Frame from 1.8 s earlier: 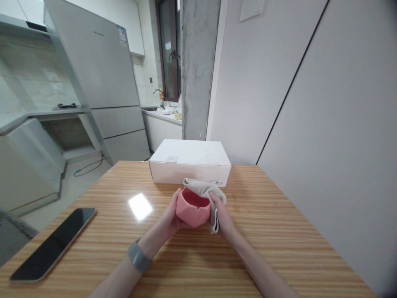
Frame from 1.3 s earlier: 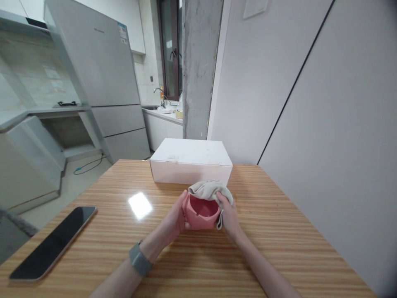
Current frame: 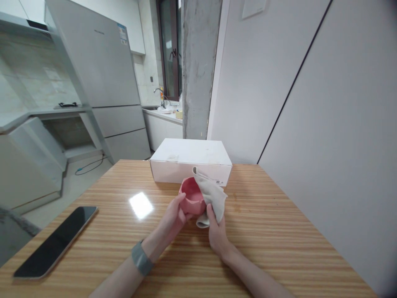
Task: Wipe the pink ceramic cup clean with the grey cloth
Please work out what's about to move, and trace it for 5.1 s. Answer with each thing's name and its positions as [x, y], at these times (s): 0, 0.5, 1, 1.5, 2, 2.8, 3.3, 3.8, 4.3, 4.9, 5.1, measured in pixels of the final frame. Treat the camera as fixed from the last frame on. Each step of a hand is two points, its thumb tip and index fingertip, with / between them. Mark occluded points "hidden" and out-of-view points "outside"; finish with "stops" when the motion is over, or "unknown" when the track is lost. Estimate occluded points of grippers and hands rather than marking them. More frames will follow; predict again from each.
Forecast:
pink ceramic cup: [192, 195] [199, 205] [206, 208] [200, 201] [188, 190] [202, 203] [201, 204] [203, 205] [197, 198] [220, 203] [240, 206]
grey cloth: [211, 196] [217, 195] [220, 186] [216, 189] [202, 216] [215, 204] [211, 223] [219, 184] [239, 211] [272, 250] [274, 260]
left hand: [188, 193]/[194, 186] [206, 215]/[196, 198] [203, 217]/[201, 196] [203, 212]/[193, 189] [197, 201]/[179, 180] [208, 223]/[190, 185] [207, 224]/[188, 183] [209, 224]/[188, 184] [188, 195]/[192, 189] [221, 207]/[211, 191] [249, 221]/[229, 188]
right hand: [209, 203]/[208, 193] [217, 202]/[218, 192] [225, 188]/[217, 187] [217, 190]/[205, 187] [208, 195]/[194, 197] [217, 190]/[205, 189] [206, 198]/[198, 200] [222, 189]/[211, 187] [250, 203]/[242, 199] [271, 283]/[261, 256] [277, 291]/[266, 268]

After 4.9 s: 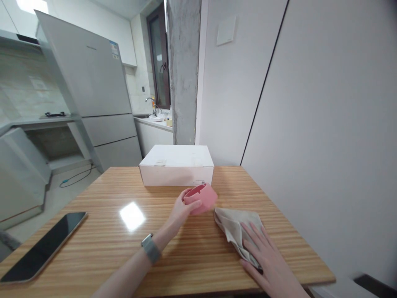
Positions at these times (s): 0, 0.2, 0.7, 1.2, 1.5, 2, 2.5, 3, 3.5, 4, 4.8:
pink ceramic cup: [201, 199] [217, 200] [236, 197] [236, 197] stops
grey cloth: [239, 231] [240, 239] [249, 243] [252, 241] stops
left hand: [201, 201]/[194, 190] [225, 211]/[209, 185] [247, 212]/[231, 185] [247, 212]/[227, 182] [215, 215]/[216, 205] [170, 243]/[169, 255] [170, 245]/[169, 255] [170, 245]/[168, 256] [169, 244]/[168, 255] [169, 245]/[168, 255] [167, 249]/[173, 251]
right hand: [243, 264]/[236, 242] [247, 269]/[240, 252] [260, 270]/[250, 249] [262, 249]/[253, 236] [236, 237]/[229, 232] [189, 243]/[187, 252] [189, 246]/[187, 258] stops

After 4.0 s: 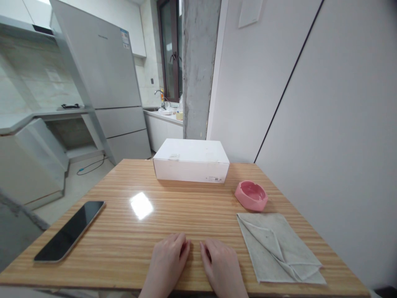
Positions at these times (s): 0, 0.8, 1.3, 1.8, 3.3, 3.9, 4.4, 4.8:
pink ceramic cup: [251, 196] [251, 196] [253, 196] [251, 195] [152, 185] stops
grey cloth: [278, 248] [278, 248] [278, 248] [278, 248] [278, 248] [277, 249] [219, 252] [135, 240]
left hand: [185, 240]/[184, 250] [183, 244]/[189, 246] [261, 216]/[242, 179] [262, 207]/[249, 183] [159, 188]/[140, 174] [183, 212]/[184, 196] [222, 297]/[225, 248] [136, 256]/[146, 234]
right hand: [204, 243]/[204, 255] [205, 243]/[204, 256] [205, 244]/[203, 252] [208, 249]/[203, 250] [278, 254]/[282, 240] [262, 286]/[266, 253] unknown

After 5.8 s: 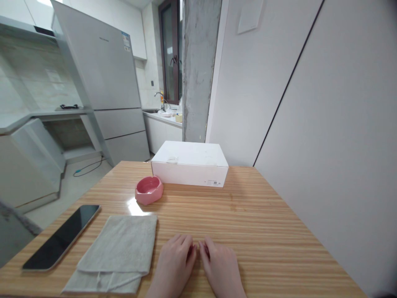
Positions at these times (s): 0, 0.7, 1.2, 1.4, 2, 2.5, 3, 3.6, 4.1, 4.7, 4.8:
pink ceramic cup: [149, 190] [149, 190] [149, 190] [149, 190] [149, 190] [149, 190] [149, 190] [151, 188] [177, 189] [193, 194] [193, 195]
left hand: [189, 246]/[192, 254] [189, 246]/[191, 254] [189, 246]/[191, 254] [189, 246]/[192, 254] [190, 246]/[191, 254] [190, 246]/[191, 254] [189, 246]/[191, 254] [159, 192]/[146, 174] [183, 193]/[176, 178] [200, 201]/[193, 182] [200, 201]/[190, 180]

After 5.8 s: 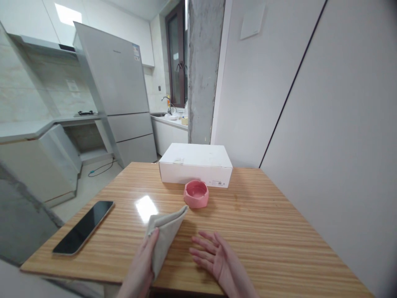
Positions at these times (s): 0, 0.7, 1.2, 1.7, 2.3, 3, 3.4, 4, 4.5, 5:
pink ceramic cup: [196, 194] [196, 194] [198, 191] [206, 199] [193, 203] [192, 206] [197, 202] [193, 208] [205, 198] [195, 208]
grey cloth: [175, 240] [232, 238] [218, 185] [217, 186] [203, 192] [202, 204] [205, 200] [203, 207] [215, 194] [206, 205]
right hand: [214, 232]/[203, 239] [242, 226]/[238, 225] [217, 183]/[215, 185] [220, 198]/[215, 187] [199, 215]/[193, 199] [197, 225]/[193, 209] [200, 219]/[195, 205] [199, 227]/[193, 212] [209, 212]/[203, 199] [201, 226]/[195, 212]

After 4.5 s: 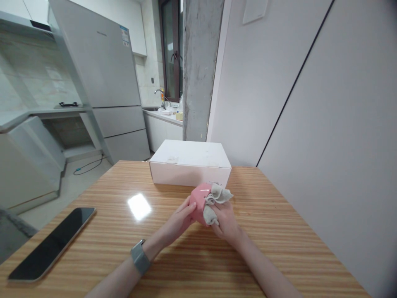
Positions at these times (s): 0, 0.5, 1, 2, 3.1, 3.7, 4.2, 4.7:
pink ceramic cup: [202, 204] [191, 215] [193, 212] [187, 217] [190, 218] [199, 210] [196, 211] [188, 219]
grey cloth: [215, 201] [204, 216] [207, 213] [200, 221] [203, 221] [215, 211] [210, 211] [203, 223]
left hand: [196, 200]/[203, 192] [191, 196]/[199, 200] [189, 194]/[200, 201] [190, 193]/[200, 202] [191, 197]/[200, 203] [192, 198]/[202, 201] [192, 200]/[200, 199] [190, 194]/[201, 205]
right hand: [206, 219]/[199, 204] [198, 237]/[190, 219] [199, 234]/[192, 216] [195, 239]/[189, 223] [195, 241]/[190, 225] [206, 230]/[200, 213] [204, 230]/[197, 212] [196, 238]/[193, 228]

